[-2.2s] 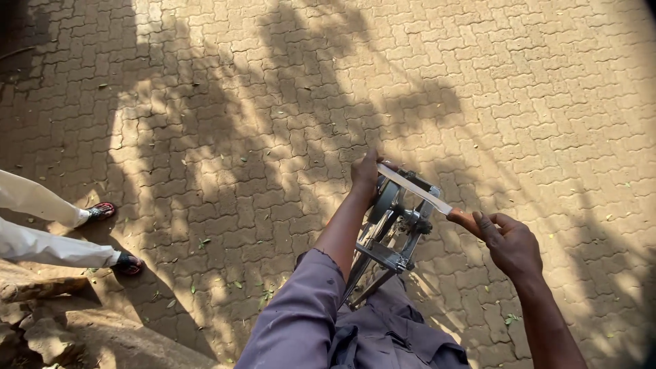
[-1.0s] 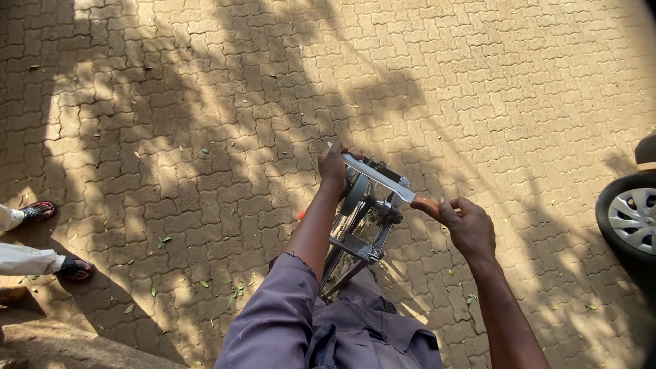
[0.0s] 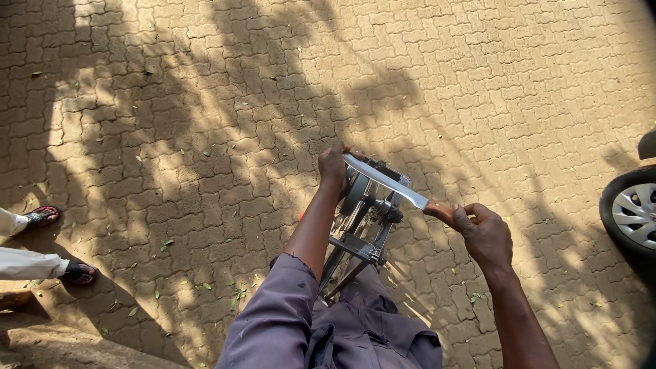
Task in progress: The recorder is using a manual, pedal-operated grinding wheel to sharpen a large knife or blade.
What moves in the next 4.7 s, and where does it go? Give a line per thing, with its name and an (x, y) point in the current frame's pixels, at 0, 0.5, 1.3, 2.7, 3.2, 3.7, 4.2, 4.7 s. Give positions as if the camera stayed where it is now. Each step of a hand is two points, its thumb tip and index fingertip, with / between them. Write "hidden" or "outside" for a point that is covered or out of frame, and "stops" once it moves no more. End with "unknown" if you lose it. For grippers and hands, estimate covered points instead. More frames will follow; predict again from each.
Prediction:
large curved knife with wooden handle: (409, 194) (405, 193) (389, 186) (406, 191) (397, 188) (397, 186) (405, 190) (390, 186)
right hand: (453, 207)/(458, 215) (448, 206)/(453, 216) (435, 197)/(431, 213) (451, 205)/(463, 215) (441, 199)/(452, 210) (448, 196)/(440, 213) (450, 209)/(423, 226) (432, 197)/(435, 208)

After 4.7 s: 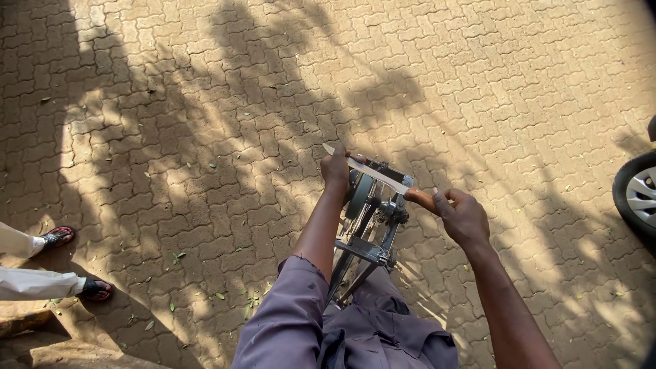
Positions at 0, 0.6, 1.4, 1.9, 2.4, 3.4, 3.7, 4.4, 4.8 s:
large curved knife with wooden handle: (391, 182) (390, 182) (389, 181) (392, 182) (380, 176) (386, 177) (389, 179) (375, 175) (386, 181)
right hand: (433, 191)/(438, 201) (436, 192)/(441, 200) (435, 190)/(441, 199) (439, 193)/(445, 201) (423, 186)/(427, 194) (424, 193)/(421, 205) (433, 193)/(439, 204) (415, 184)/(423, 196) (431, 192)/(436, 201)

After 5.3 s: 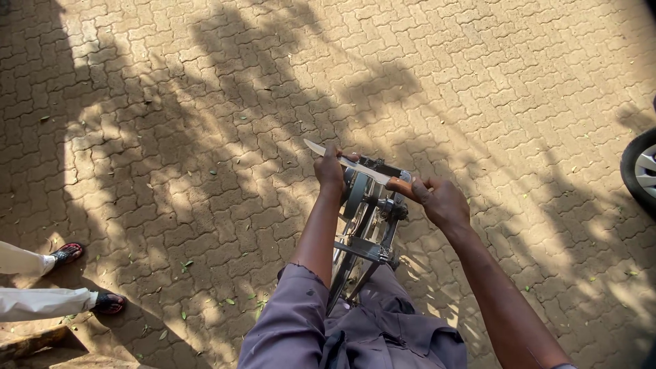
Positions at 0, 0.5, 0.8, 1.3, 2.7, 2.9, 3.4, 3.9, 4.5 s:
right hand: (412, 181)/(419, 190) (410, 179)/(417, 187) (412, 181)/(420, 190) (408, 174)/(410, 193) (423, 184)/(430, 192) (409, 186)/(418, 191) (411, 186)/(418, 194) (423, 188)/(430, 197) (422, 185)/(428, 194)

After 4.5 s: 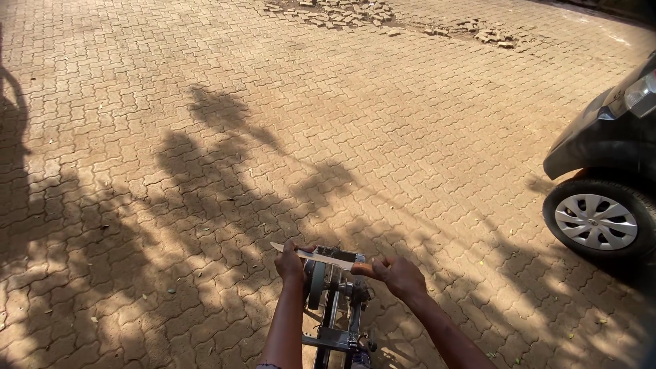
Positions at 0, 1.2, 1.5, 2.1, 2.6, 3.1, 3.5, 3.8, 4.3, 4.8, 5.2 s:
large curved knife with wooden handle: (335, 262) (340, 265) (339, 264) (327, 260) (354, 263) (351, 259) (339, 261) (349, 262) (346, 261) (336, 262) (348, 263)
left hand: (293, 243)/(301, 246) (295, 245)/(304, 249) (296, 243)/(302, 247) (294, 243)/(303, 246) (289, 235)/(309, 240) (303, 232)/(312, 240) (300, 239)/(307, 243) (302, 240)/(307, 244) (298, 240)/(304, 242) (292, 239)/(301, 245) (283, 236)/(300, 244)
right hand: (371, 263)/(380, 271) (379, 268)/(388, 276) (378, 267)/(387, 275) (362, 261)/(371, 268) (391, 265)/(376, 290) (386, 265)/(380, 282) (378, 263)/(391, 269) (390, 264)/(406, 270) (385, 260)/(401, 268) (377, 261)/(387, 277) (386, 265)/(369, 292)

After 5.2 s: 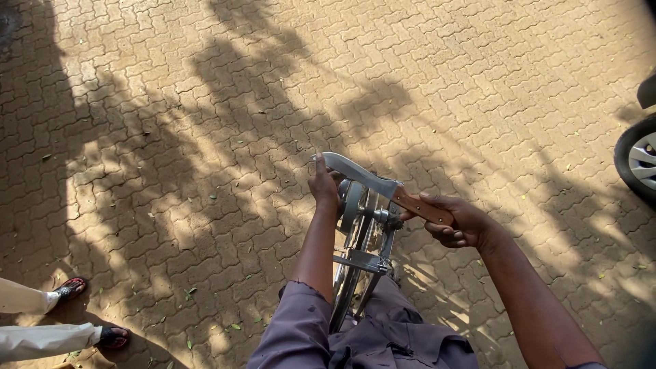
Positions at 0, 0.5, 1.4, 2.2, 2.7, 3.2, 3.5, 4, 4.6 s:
large curved knife with wooden handle: (383, 188) (369, 186) (375, 191) (370, 186) (376, 185) (367, 182) (380, 183) (364, 185) (367, 184)
left hand: (317, 154)/(334, 164) (331, 158)/(339, 164) (330, 163)/(338, 170) (332, 163)/(340, 170) (331, 159)/(338, 166) (320, 156)/(334, 163) (313, 151)/(333, 161) (331, 159)/(338, 167) (330, 163)/(338, 167)
right hand: (425, 194)/(403, 218) (407, 190)/(415, 205) (416, 197)/(423, 206) (411, 191)/(419, 198) (419, 192)/(426, 200) (412, 177)/(405, 198) (422, 186)/(399, 212) (404, 187)/(415, 201) (410, 187)/(424, 195)

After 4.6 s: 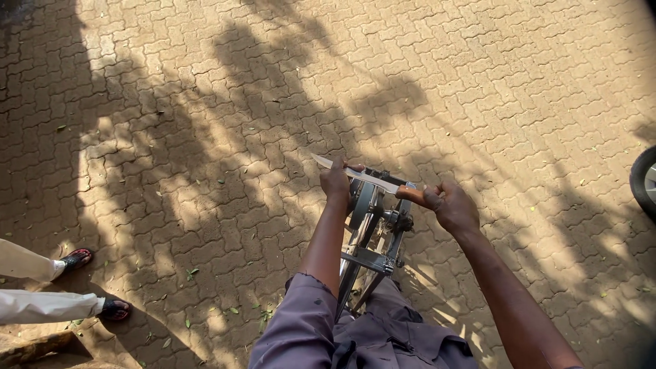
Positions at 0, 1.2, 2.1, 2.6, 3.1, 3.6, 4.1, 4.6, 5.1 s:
large curved knife with wooden handle: (378, 182) (382, 180) (381, 186) (393, 190) (386, 182) (374, 185) (369, 181) (405, 201) (415, 210)
left hand: (343, 159)/(350, 163) (343, 151)/(352, 165) (343, 160)/(349, 165) (329, 151)/(346, 167) (341, 149)/(353, 169) (344, 160)/(351, 165) (346, 162)/(357, 169) (321, 153)/(340, 158) (344, 159)/(348, 163)
right hand: (423, 190)/(436, 199) (420, 197)/(416, 218) (423, 194)/(433, 205) (438, 189)/(419, 217) (425, 200)/(414, 217) (416, 193)/(423, 200) (408, 188)/(416, 197) (452, 218)/(427, 240) (457, 232)/(446, 247)

